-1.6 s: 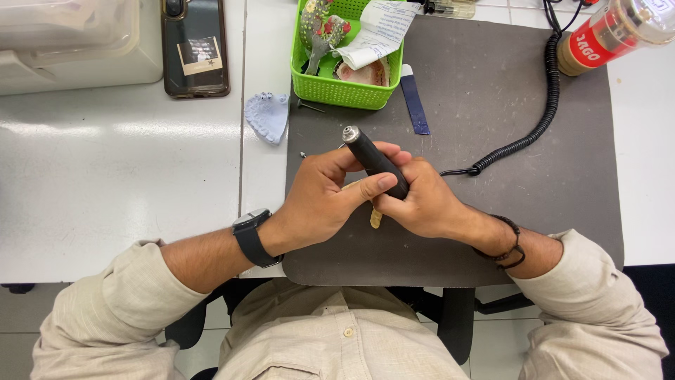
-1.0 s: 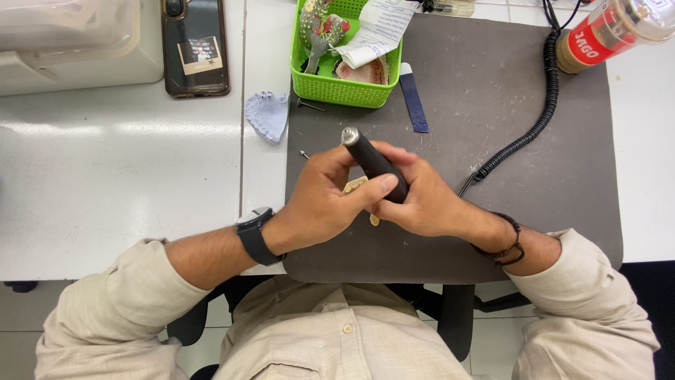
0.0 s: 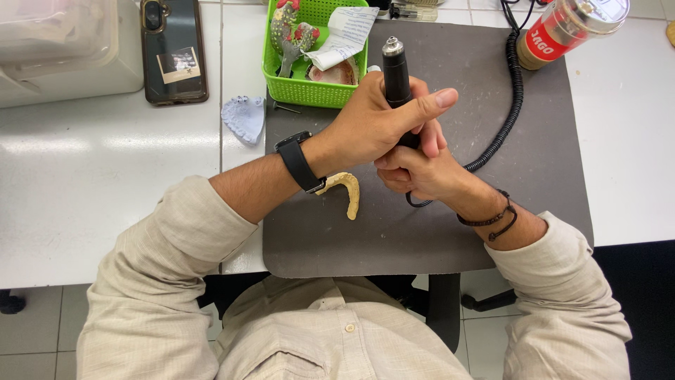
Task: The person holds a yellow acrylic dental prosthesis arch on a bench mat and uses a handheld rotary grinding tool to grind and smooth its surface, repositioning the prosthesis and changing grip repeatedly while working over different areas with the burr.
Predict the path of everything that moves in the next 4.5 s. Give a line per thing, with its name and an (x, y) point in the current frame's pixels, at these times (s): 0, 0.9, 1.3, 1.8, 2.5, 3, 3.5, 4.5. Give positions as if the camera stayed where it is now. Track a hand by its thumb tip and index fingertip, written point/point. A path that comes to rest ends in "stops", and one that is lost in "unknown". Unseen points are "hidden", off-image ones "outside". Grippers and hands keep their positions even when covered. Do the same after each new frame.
black rotary grinding handpiece: (399, 89) (417, 74) (391, 90) (353, 128) (349, 130) (346, 128) stops
left hand: (448, 97)/(422, 135) (327, 149)/(327, 135) (312, 114)/(319, 108) (275, 81)/(285, 64) (278, 86)/(281, 65) (278, 87)/(283, 72) (274, 83)/(284, 70) (297, 96)/(303, 88)
right hand: (383, 159)/(398, 156) (438, 78)/(408, 124) (405, 100)/(392, 139) (361, 135)/(369, 159) (357, 138)/(372, 162) (351, 139)/(371, 161) (353, 138)/(370, 161) (352, 140)/(365, 167)

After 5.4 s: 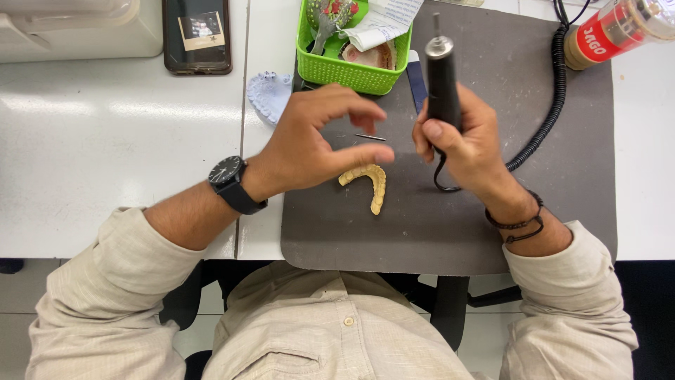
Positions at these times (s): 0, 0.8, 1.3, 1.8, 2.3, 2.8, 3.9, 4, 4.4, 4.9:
black rotary grinding handpiece: (443, 93) (425, 109) (413, 129) (413, 121) (402, 135) (412, 118) (396, 118) stops
yellow dental arch: (374, 176) (382, 153) (380, 165) (386, 162) (382, 166) (375, 157) stops
thin metal grinding burr: (437, 25) (414, 41) (392, 79) (392, 65) (375, 87) (393, 48) (369, 62) stops
left hand: (385, 168)/(381, 126) (375, 156)/(371, 139) (375, 161)/(364, 151) (375, 158)/(370, 153) (371, 168)/(361, 164) (364, 141)/(362, 137) (359, 163)/(365, 134) (360, 167)/(365, 138) (360, 166)/(364, 138) (356, 159)/(363, 135)
right hand: (426, 125)/(423, 121) (390, 160)/(406, 141) (382, 174)/(399, 159) (386, 157)/(406, 153) (381, 167)/(394, 159) (385, 151)/(394, 148) (378, 153)/(388, 152) stops

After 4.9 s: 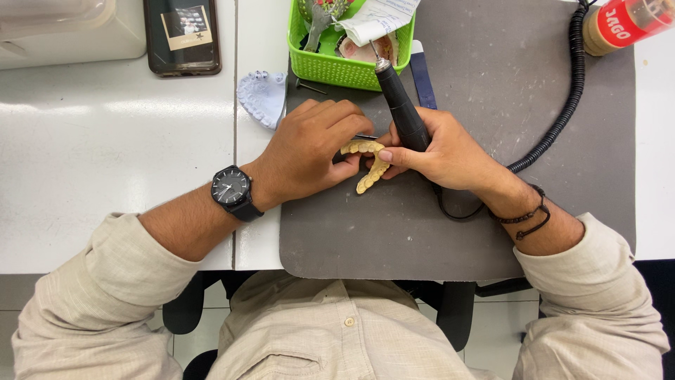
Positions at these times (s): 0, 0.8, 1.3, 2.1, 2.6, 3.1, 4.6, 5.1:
black rotary grinding handpiece: (403, 110) (402, 116) (439, 132) (437, 132) (432, 133) (432, 133) (440, 123) (437, 125)
thin metal grinding burr: (374, 51) (369, 64) (444, 76) (441, 79) (430, 81) (431, 84) (443, 36) (441, 48)
left hand: (360, 157)/(367, 132) (355, 151)/(362, 142) (367, 170)/(372, 154) (370, 176)/(375, 159) (369, 176)/(374, 159) (369, 175)/(376, 160) (378, 171)/(376, 153) (373, 171)/(376, 155)
right hand: (384, 153)/(392, 147) (380, 157)/(390, 145) (388, 168)/(420, 160) (387, 169)/(415, 161) (385, 168)/(407, 156) (387, 167)/(409, 157) (398, 150)/(420, 136) (398, 146)/(415, 138)

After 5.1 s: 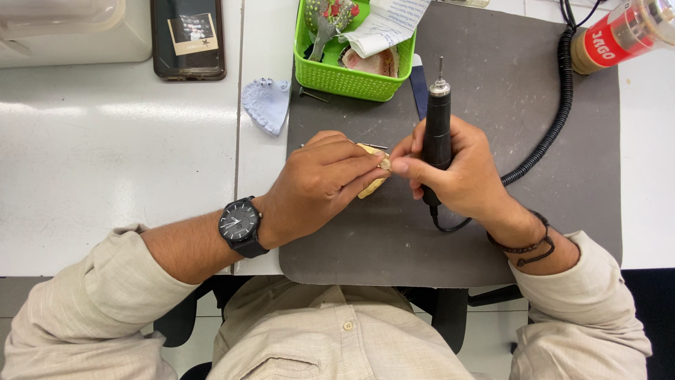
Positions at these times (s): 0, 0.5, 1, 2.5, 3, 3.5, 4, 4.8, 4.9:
black rotary grinding handpiece: (437, 137) (449, 149) (428, 179) (423, 186) stops
thin metal grinding burr: (441, 68) (426, 136) (407, 184) (404, 189) stops
small ivory dental crown: (386, 164) (386, 166) (395, 184) stops
left hand: (378, 180)/(381, 165) (384, 183)/(380, 167) (384, 198)/(388, 181) (383, 199)/(389, 184) stops
right hand: (400, 157)/(416, 149) (420, 146)/(429, 130) (376, 206)/(422, 179) (376, 216)/(423, 193) (377, 217)/(420, 194) stops

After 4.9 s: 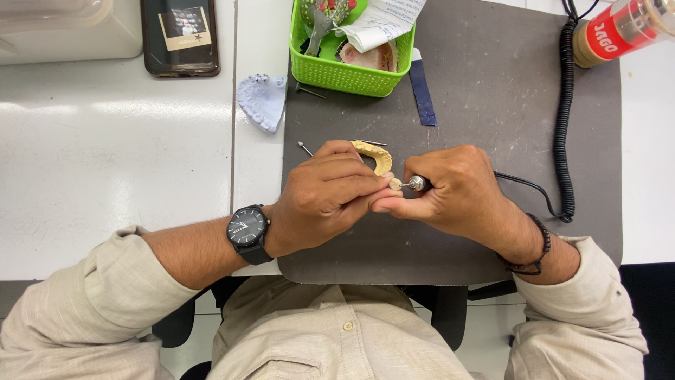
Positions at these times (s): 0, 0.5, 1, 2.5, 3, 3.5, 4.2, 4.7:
black rotary grinding handpiece: (424, 183) (425, 180) (425, 184) (453, 155) (448, 144) (427, 176) (429, 178) (426, 185)
thin metal grinding burr: (405, 185) (405, 181) (406, 187) (439, 152) (431, 141) (408, 179) (410, 180) (407, 188)
small ivory dental crown: (395, 184) (396, 185) (396, 184) (378, 161) (375, 152) (398, 182) (398, 184) (398, 187)
left hand: (383, 196)/(387, 183) (383, 197)/(387, 184) (383, 197)/(387, 184) (371, 173)/(369, 169) (374, 162)/(365, 164) (386, 198)/(388, 181) stops
right hand: (377, 215)/(420, 193) (378, 215)/(417, 192) (378, 215)/(419, 196) (397, 170)/(444, 161) (403, 163)/(439, 155) (381, 204)/(420, 181) (377, 210)/(419, 187) (377, 215)/(423, 195)

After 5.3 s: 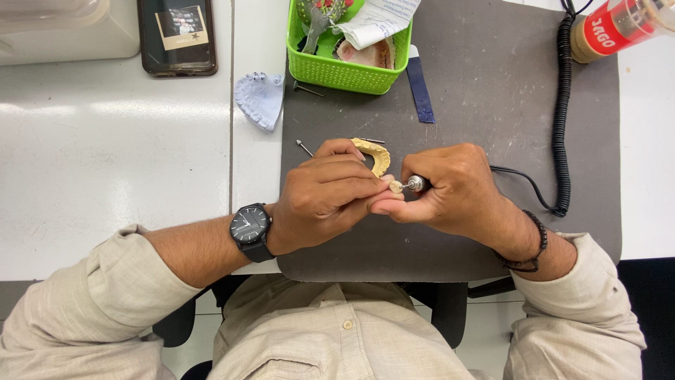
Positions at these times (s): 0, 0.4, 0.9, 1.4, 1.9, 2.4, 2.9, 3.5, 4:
black rotary grinding handpiece: (423, 183) (423, 184) (423, 184) (428, 184) (417, 158) (450, 138) (427, 171) (421, 178) (420, 177)
thin metal grinding burr: (404, 186) (405, 187) (405, 187) (409, 187) (396, 155) (434, 131) (409, 174) (404, 181) (402, 179)
small ivory dental crown: (395, 187) (397, 186) (397, 187) (397, 184) (360, 113) (373, 135) (398, 177) stops
left hand: (385, 200)/(385, 183) (385, 199)/(387, 185) (386, 201)/(388, 185) (389, 198)/(387, 179) (363, 126)/(356, 117) (374, 150)/(363, 140) (388, 195)/(390, 177) stops
right hand: (373, 212)/(418, 195) (374, 213)/(420, 194) (375, 217)/(419, 196) (380, 211)/(421, 187) (378, 165)/(389, 148) (402, 144)/(426, 138) (378, 203)/(420, 175) (375, 209)/(423, 183) (375, 209)/(423, 185)

